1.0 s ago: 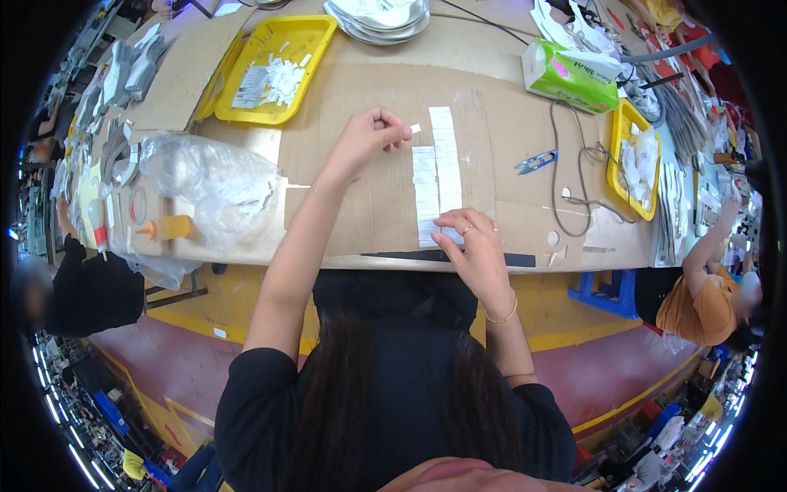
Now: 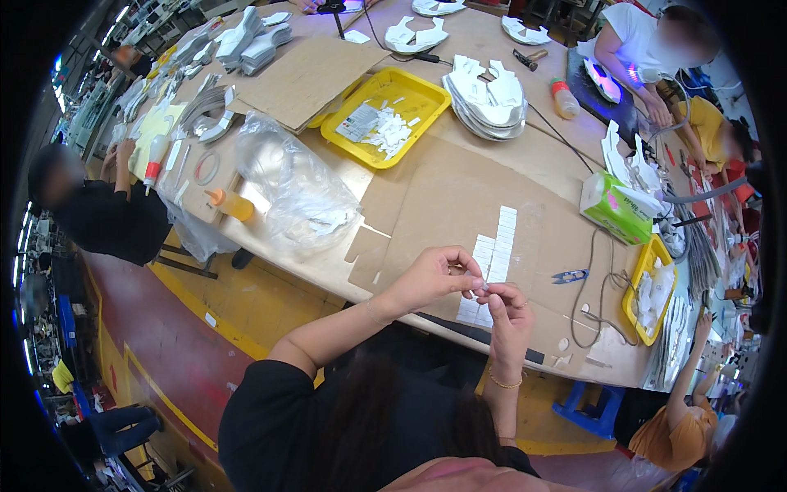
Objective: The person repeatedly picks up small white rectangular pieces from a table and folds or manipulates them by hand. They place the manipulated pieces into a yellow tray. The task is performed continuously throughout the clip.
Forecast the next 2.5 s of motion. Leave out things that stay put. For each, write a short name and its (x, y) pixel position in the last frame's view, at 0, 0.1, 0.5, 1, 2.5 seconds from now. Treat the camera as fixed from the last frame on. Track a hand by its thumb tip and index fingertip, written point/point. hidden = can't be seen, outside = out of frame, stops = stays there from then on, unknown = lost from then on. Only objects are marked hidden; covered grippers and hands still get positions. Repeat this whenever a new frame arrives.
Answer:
small white rectangular piece: (481, 290) (479, 291) (480, 307) (480, 320) (475, 342)
left hand: (479, 282)/(478, 273) (478, 283)/(476, 275) (474, 302)/(475, 285) (470, 319)/(473, 296) (460, 340)/(474, 312)
right hand: (490, 296)/(488, 287) (491, 295)/(487, 288) (485, 311)/(483, 309) (473, 327)/(481, 319) (464, 344)/(483, 342)

